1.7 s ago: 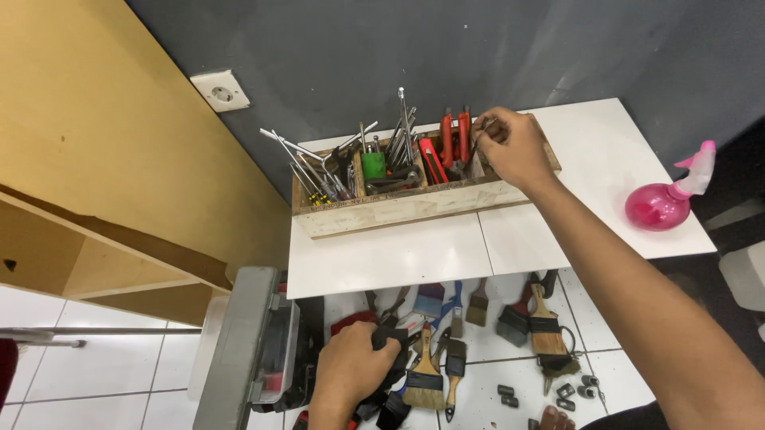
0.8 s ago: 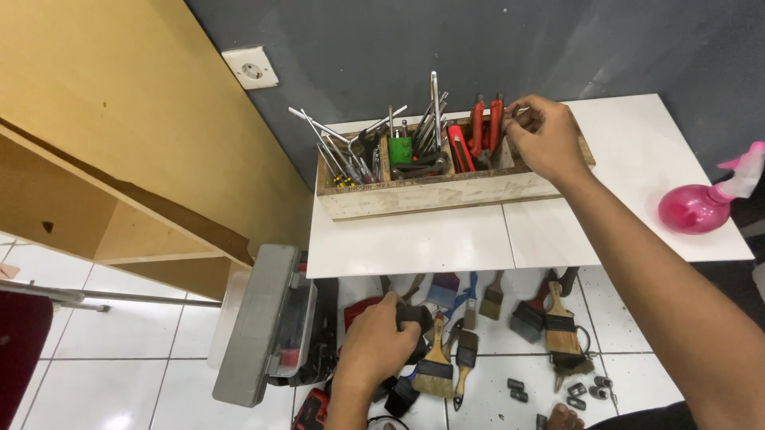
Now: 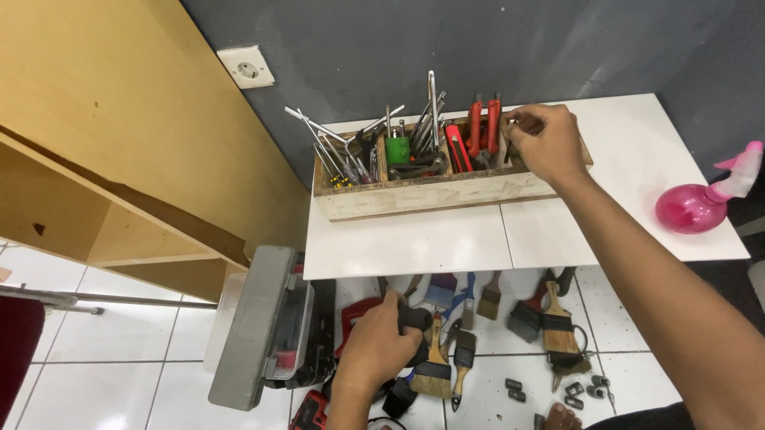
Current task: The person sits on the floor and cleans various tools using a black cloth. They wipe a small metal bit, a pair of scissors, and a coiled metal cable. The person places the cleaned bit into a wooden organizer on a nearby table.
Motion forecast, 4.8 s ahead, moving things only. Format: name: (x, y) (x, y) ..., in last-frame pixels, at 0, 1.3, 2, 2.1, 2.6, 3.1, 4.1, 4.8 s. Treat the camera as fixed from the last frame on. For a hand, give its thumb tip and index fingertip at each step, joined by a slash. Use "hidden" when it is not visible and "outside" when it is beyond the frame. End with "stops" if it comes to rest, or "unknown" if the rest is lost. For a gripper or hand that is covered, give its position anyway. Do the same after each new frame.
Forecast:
black cloth: (414, 327) (437, 348) (428, 340) (427, 340) (441, 320) (477, 322) (478, 384) (470, 371)
wide wooden paintbrush with black band: (557, 325) (557, 325) (557, 325) (557, 325) (557, 325) (557, 325) (558, 318) (546, 311)
left hand: (406, 333)/(406, 318) (433, 354)/(434, 316) (424, 345)/(423, 311) (425, 345)/(424, 311) (439, 327)/(432, 304) (483, 329)/(475, 320) (470, 378)/(471, 374) (465, 370)/(463, 363)
right hand: (513, 128)/(504, 124) (535, 176)/(525, 162) (507, 176)/(495, 154) (507, 176)/(494, 154) (526, 217)/(522, 221) (482, 327)/(477, 326) (545, 346)/(580, 333) (535, 332)/(568, 327)

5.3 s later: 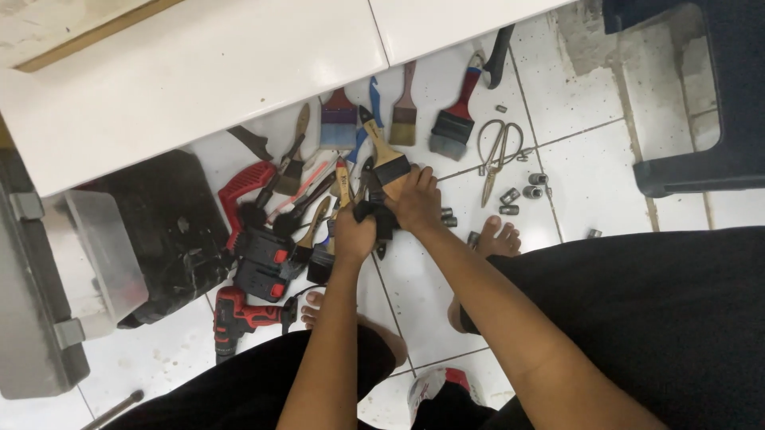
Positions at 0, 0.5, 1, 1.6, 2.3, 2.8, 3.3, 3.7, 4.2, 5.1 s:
black cloth: (377, 219) (395, 215) (398, 216) (392, 216) (317, 315) (245, 358) (282, 394) outside outside outside
metal scissors: (496, 156) (493, 157) (495, 153) (493, 148) (348, 285) outside outside outside outside outside
left hand: (370, 215)/(368, 210) (385, 211)/(383, 202) (394, 213)/(392, 201) (387, 211)/(384, 200) (234, 273)/(307, 217) (167, 352)/(208, 290) outside/(228, 338) (175, 355)/(188, 280) (49, 393)/(51, 338) (6, 424)/(30, 323)
right hand: (383, 198)/(415, 170) (491, 146)/(498, 137) (495, 150)/(509, 146) (492, 147)/(502, 146) (318, 208)/(372, 212) outside/(92, 429) (280, 385)/(254, 315) outside outside outside

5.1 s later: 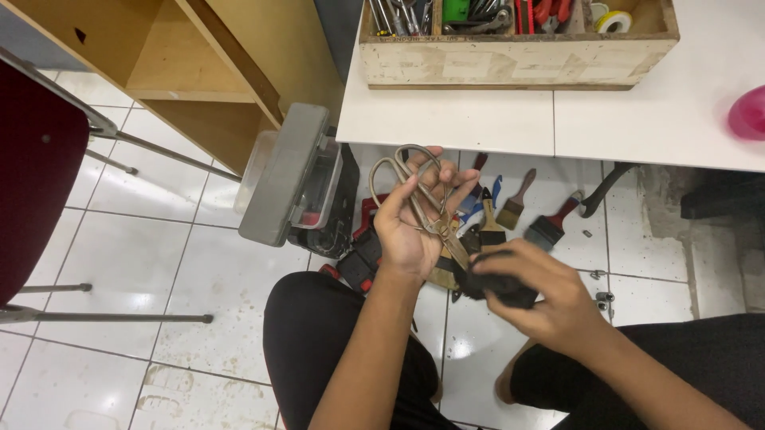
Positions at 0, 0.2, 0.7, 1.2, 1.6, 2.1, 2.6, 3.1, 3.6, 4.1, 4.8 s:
black cloth: (498, 284) (484, 258) (486, 287) (478, 245) (483, 271) (524, 209) (488, 240) (469, 264) (477, 244) (503, 211) (506, 226)
metal scissors: (428, 208) (431, 204) (427, 207) (453, 207) (444, 211) (493, 259) (478, 243) (475, 239) (475, 241) (482, 258) (478, 249)
left hand: (415, 180)/(438, 152) (429, 185)/(455, 156) (420, 184)/(432, 141) (419, 175)/(491, 163) (405, 173)/(465, 146) (476, 204)/(530, 204) (422, 191)/(512, 169) (432, 179)/(504, 164) (425, 180)/(502, 164) (461, 187)/(514, 177) (461, 186)/(513, 190)
right hand: (481, 290)/(473, 270) (464, 272)/(470, 246) (477, 308)/(471, 285) (466, 271)/(449, 244) (480, 279)/(485, 250) (520, 200)/(525, 186) (480, 249)/(483, 225) (462, 272)/(467, 252) (474, 251)/(475, 235) (506, 215)/(506, 201) (503, 220)/(503, 207)

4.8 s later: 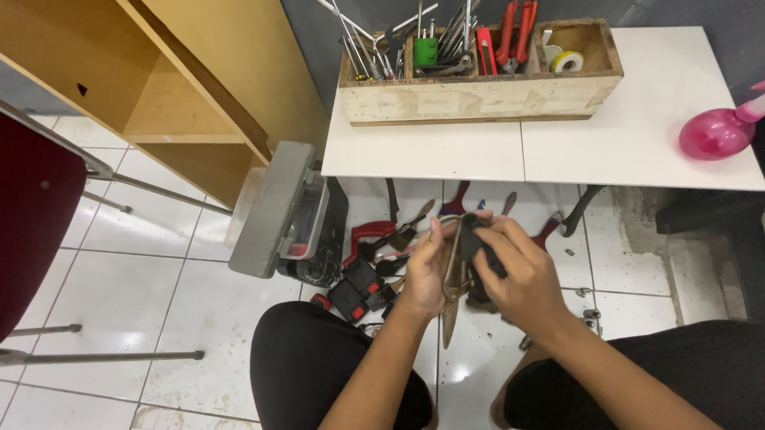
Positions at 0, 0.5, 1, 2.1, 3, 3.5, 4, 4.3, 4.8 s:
black cloth: (477, 250) (446, 277) (502, 243) (485, 275) (523, 233) (487, 242) (501, 235) (499, 247) (507, 238)
metal scissors: (454, 272) (443, 251) (465, 279) (449, 265) (474, 251) (473, 266) (482, 255) (476, 252) (482, 251)
left hand: (434, 214)/(483, 216) (413, 213)/(464, 206) (452, 215)/(498, 230) (419, 209)/(467, 211) (496, 260)/(498, 258) (480, 263)/(504, 251) (483, 259)/(486, 265) (474, 262)/(485, 263) (479, 266)/(491, 253)
right hand: (474, 244)/(473, 232) (447, 286)/(451, 276) (499, 230)/(495, 219) (476, 230)/(467, 265) (513, 203)/(516, 234) (477, 243)/(495, 242) (498, 232)/(501, 203) (492, 232)/(497, 207) (511, 218)/(503, 208)

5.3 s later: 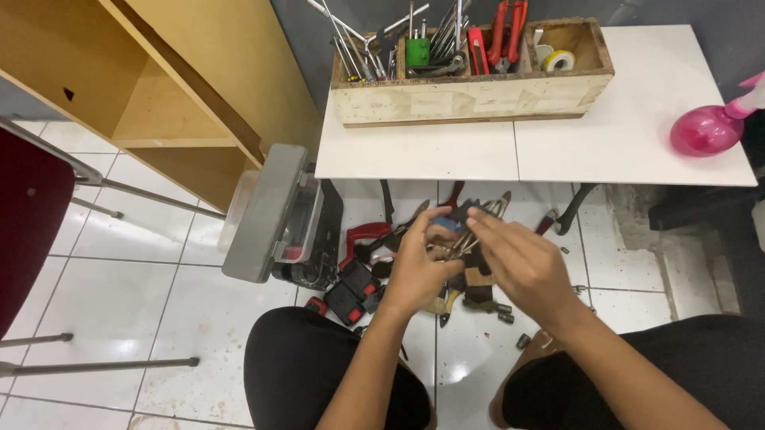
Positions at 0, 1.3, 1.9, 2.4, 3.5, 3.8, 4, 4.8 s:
black cloth: (471, 233) (440, 260) (444, 272) (481, 282) (479, 320) (472, 329) (511, 280) (459, 258)
metal scissors: (471, 236) (430, 228) (434, 241) (421, 233) (445, 222) (428, 236) (413, 232) (406, 227)
left hand: (460, 266)/(446, 211) (412, 202)/(448, 206) (430, 209)/(449, 230) (425, 203)/(423, 228) (394, 195)/(411, 191) (382, 193)/(419, 175) (340, 204)/(406, 179) (344, 200)/(395, 185)
right hand: (480, 240)/(467, 225) (449, 283)/(429, 271) (460, 286)/(433, 288) (484, 244)/(479, 237) (462, 254)/(451, 271) (443, 272)/(441, 290) (500, 241)/(495, 248) (465, 283)/(451, 268)

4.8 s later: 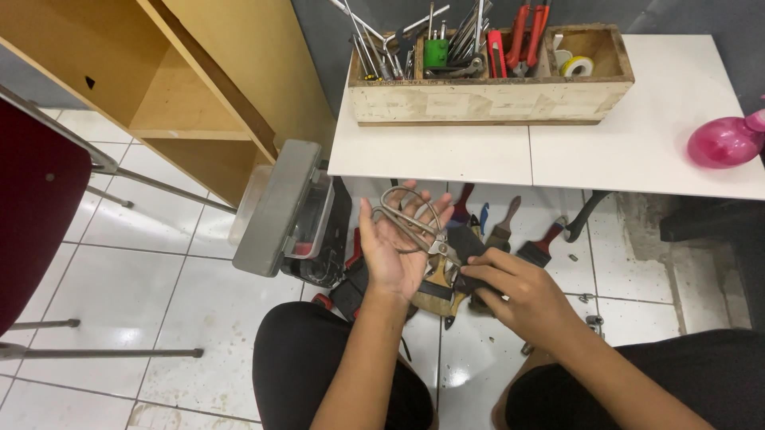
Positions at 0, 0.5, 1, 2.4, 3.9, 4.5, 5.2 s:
black cloth: (472, 260) (474, 266) (484, 282) (481, 276) (476, 260) (483, 264) (465, 258)
metal scissors: (421, 227) (433, 231) (430, 230) (433, 230) hidden (447, 243) (442, 227)
left hand: (360, 198)/(411, 185) (386, 200)/(438, 188) (378, 200)/(429, 185) (392, 199)/(444, 189) (443, 210)/(495, 201) (425, 208)/(488, 216) (412, 212)/(454, 192)
right hand: (477, 286)/(464, 271) (468, 277)/(458, 259) (476, 277)/(467, 261) (475, 268)/(469, 247) (464, 260)/(459, 244) (483, 249)/(477, 238) (467, 288)/(457, 281)

